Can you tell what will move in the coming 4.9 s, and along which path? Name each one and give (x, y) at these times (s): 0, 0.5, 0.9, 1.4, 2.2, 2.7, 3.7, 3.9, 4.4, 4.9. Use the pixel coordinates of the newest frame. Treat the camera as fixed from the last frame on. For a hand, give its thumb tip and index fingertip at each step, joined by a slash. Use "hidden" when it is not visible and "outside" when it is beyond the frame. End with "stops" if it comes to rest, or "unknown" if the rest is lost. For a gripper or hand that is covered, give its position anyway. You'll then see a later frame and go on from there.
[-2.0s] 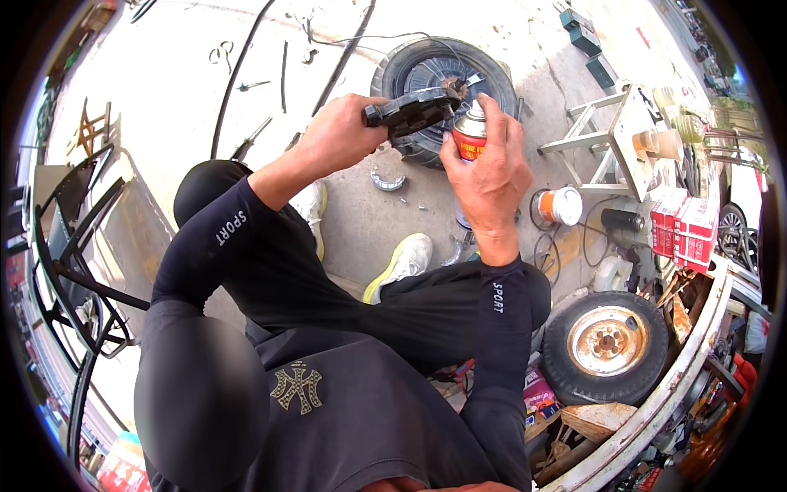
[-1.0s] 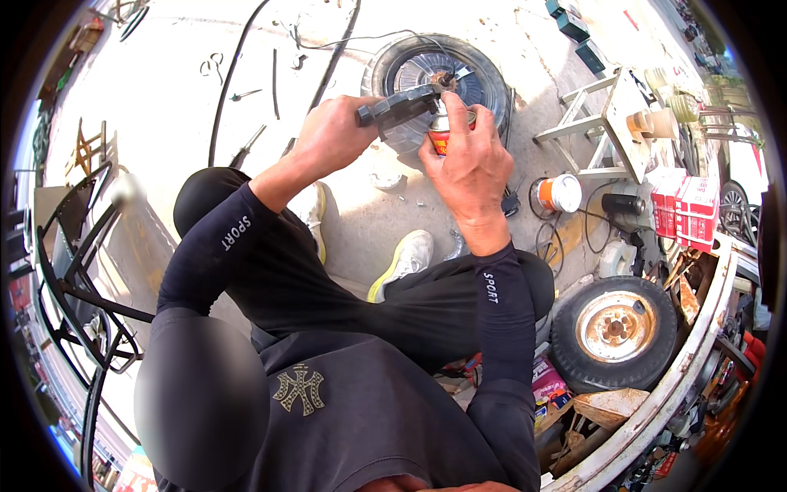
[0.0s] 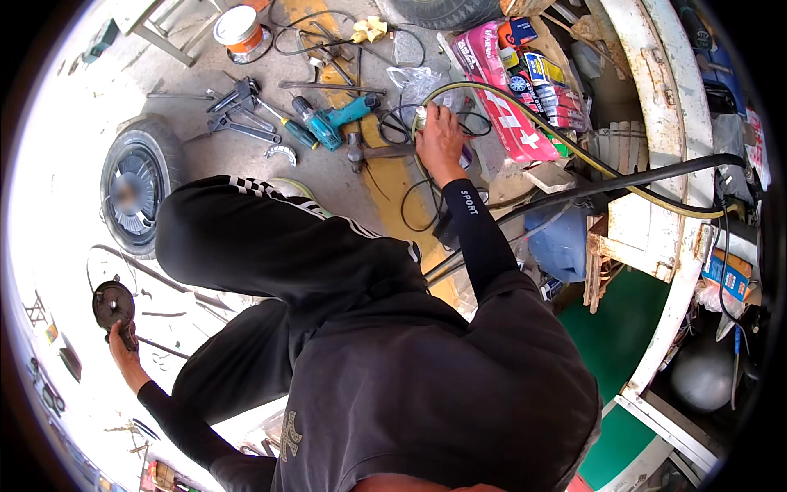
round black drum brake plate with lever: (113, 305) (112, 314) (91, 262) (159, 250) (156, 237) (171, 250) (150, 246) (148, 284) (140, 257) (138, 251)
orange and red spray can: (443, 138) (499, 191) (471, 198) stops
left hand: (117, 318)/(120, 317) (116, 325)/(119, 322) (100, 290)/(110, 283) (168, 261)/(178, 257) (163, 257)/(166, 250) (183, 250)/(171, 243) (161, 277)/(144, 265) (163, 274)/(148, 268) (160, 270)/(148, 264) (157, 284)/(130, 269)
right hand: (419, 135)/(428, 105) (475, 189)/(472, 168) (305, 26)/(307, 5) (102, 253)/(112, 246) (111, 192)/(116, 195) (120, 231)/(121, 230) (115, 195)/(117, 193) (126, 283)/(115, 289) (94, 229)/(105, 217) (106, 208)/(121, 220)

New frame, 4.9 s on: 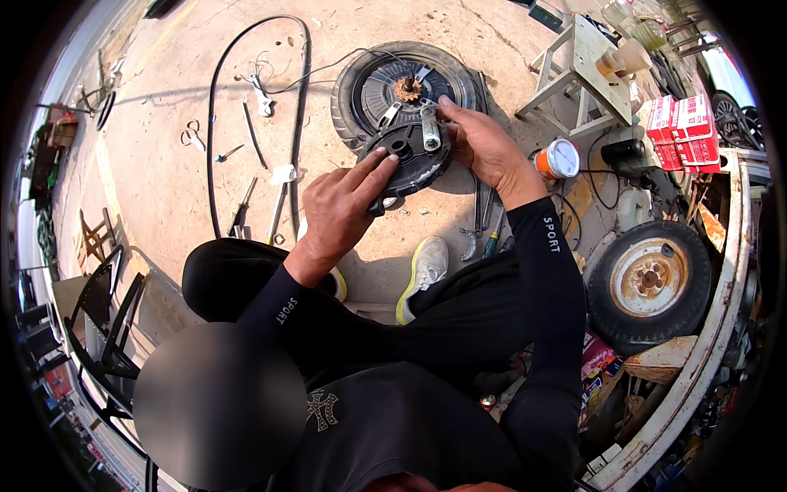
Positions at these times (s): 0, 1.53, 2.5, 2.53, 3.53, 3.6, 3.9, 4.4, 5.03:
round black drum brake plate with lever: (405, 156) (415, 168) (442, 211) (436, 209) (443, 200) (440, 185) (445, 170) hidden hidden
left hand: (371, 188)/(394, 155) (394, 182)/(392, 177) (400, 203)/(425, 224) (398, 201)/(425, 220) (418, 205)/(444, 232) (417, 197)/(444, 223) (424, 179)/(426, 190) unknown
right hand: (444, 101)/(425, 119) (446, 99)/(446, 98) (491, 84)/(467, 80) (488, 91)/(471, 81) (498, 116)/(497, 105) (481, 108)/(486, 97) (466, 103)/(463, 106) unknown

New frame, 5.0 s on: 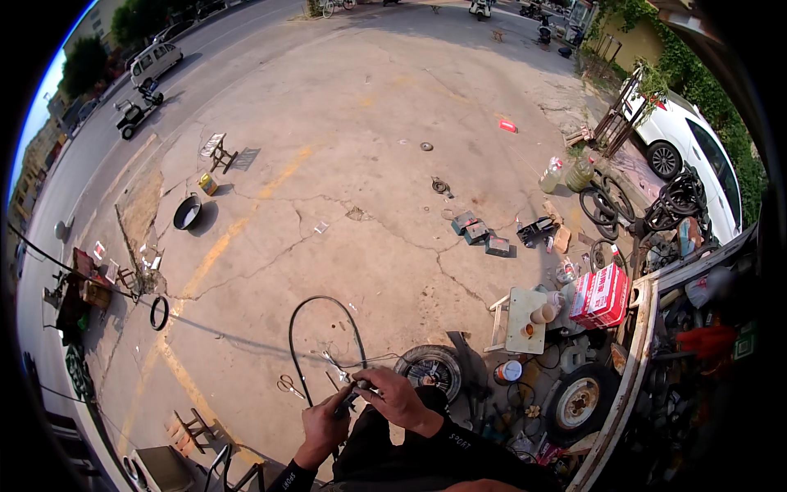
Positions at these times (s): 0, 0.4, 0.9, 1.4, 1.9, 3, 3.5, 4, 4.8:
round black drum brake plate with lever: (346, 399) (346, 359) (381, 249) (444, 138) (485, 107) (581, 107) (614, 132) (634, 177) (615, 238)
left hand: (349, 408)/(352, 386) (335, 376)/(335, 358) (377, 264)/(379, 255) (433, 155)/(435, 152) (471, 110)/(475, 111) (575, 112)/(580, 114) (606, 133)/(611, 137) (628, 171)/(630, 176) (614, 232)/(613, 234)
right hand: (365, 380)/(364, 367) (366, 327)/(372, 314) (395, 232)/(400, 220) (461, 122)/(466, 119) (513, 108)/(512, 112) (588, 106)/(593, 107) (624, 133)/(626, 138) (645, 193)/(644, 197) (643, 265)/(649, 277)

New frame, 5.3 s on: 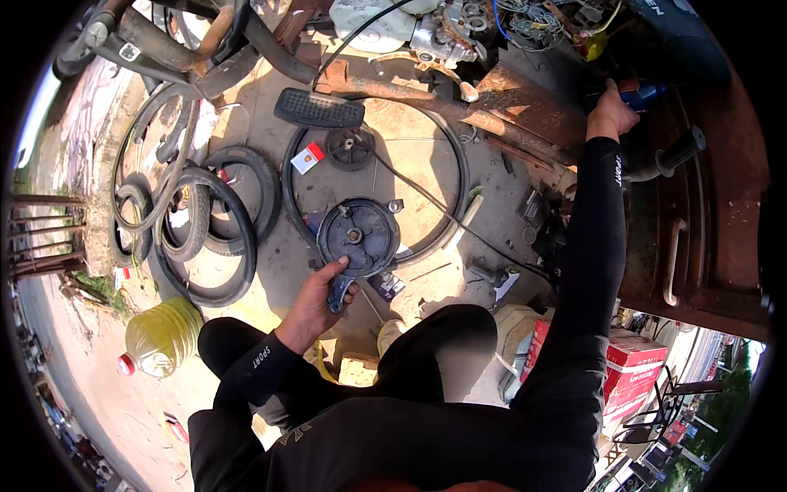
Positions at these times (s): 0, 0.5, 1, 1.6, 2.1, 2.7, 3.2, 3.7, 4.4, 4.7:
round black drum brake plate with lever: (358, 237) (366, 232) (315, 250) (304, 258) (301, 256) (293, 255) (290, 255) (288, 258) stops
blue oil bottle with long nozzle in a carton: (632, 96) (506, 204) (432, 260) (422, 248) (408, 244) (399, 237) stops
left hand: (343, 257)/(351, 266) (358, 259)/(362, 263) (309, 285)/(305, 269) (293, 287)/(289, 278) (288, 286)/(282, 276) (285, 286)/(280, 267) (280, 283)/(276, 275) (280, 286)/(274, 276) (277, 286)/(272, 279) (278, 292)/(271, 272)
right hand: (607, 80)/(627, 109) (490, 217)/(518, 195) (468, 264)/(471, 226) (476, 257)/(467, 217) (469, 252)/(450, 211) (465, 245)/(442, 204) (461, 242)/(439, 200) (461, 244)/(437, 202) (458, 244)/(431, 203) (456, 246)/(430, 203)

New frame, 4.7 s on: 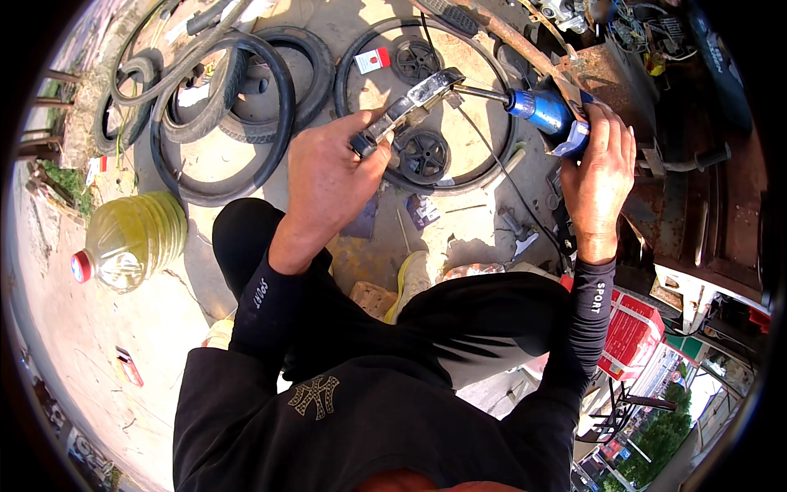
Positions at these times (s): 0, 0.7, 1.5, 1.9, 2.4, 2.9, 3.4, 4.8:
round black drum brake plate with lever: (412, 106) (415, 107) (417, 108) (405, 118) (428, 134) (476, 158) (484, 161) (460, 130)
blue oil bottle with long nozzle in a carton: (553, 117) (552, 118) (555, 129) (546, 210) (488, 243) (501, 239) stops
left hand: (383, 145)/(379, 118) (385, 138)/(378, 123) (385, 142)/(379, 126) (388, 141)/(380, 135) (408, 157)/(402, 141) (451, 176)/(448, 168) (460, 177)/(453, 168) (441, 150)/(435, 146)
right hand: (581, 152)/(591, 101) (583, 151)/(589, 105) (568, 157)/(580, 116) (530, 214)/(549, 209) (477, 241)/(495, 241) (553, 140)/(520, 146) (542, 90)/(519, 92) (501, 106)/(487, 115)

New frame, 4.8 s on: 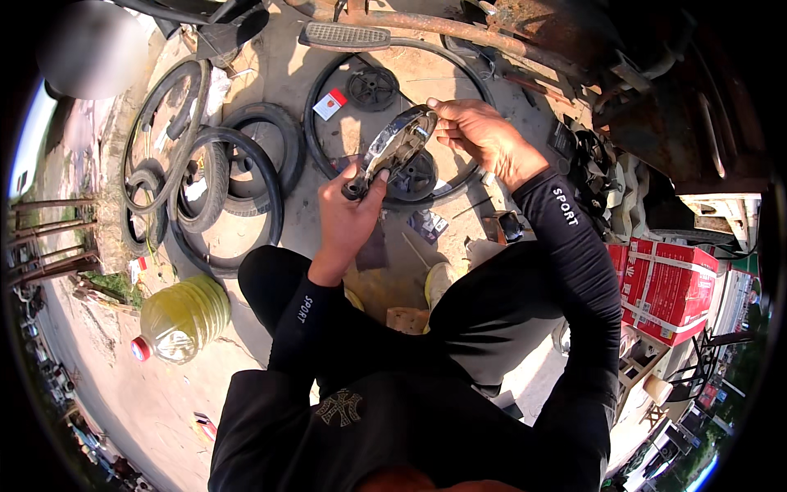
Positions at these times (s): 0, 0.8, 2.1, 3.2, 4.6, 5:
round black drum brake plate with lever: (400, 145) (401, 155) (399, 150) (401, 155) (345, 151) (346, 153)
blue oil bottle with long nozzle in a carton: (504, 228) (504, 228) (504, 228) (544, 183) (436, 112) (423, 110)
left hand: (385, 173)/(381, 171) (389, 182)/(383, 177) (383, 179)/(376, 173) (384, 183)/(385, 167) (354, 181)/(350, 157) (354, 192)/(346, 157)
right hand: (429, 104)/(427, 116) (412, 75)/(416, 66) (528, 76)/(522, 63) (533, 196)/(559, 168) (510, 128)/(479, 73) (502, 122)/(466, 70)

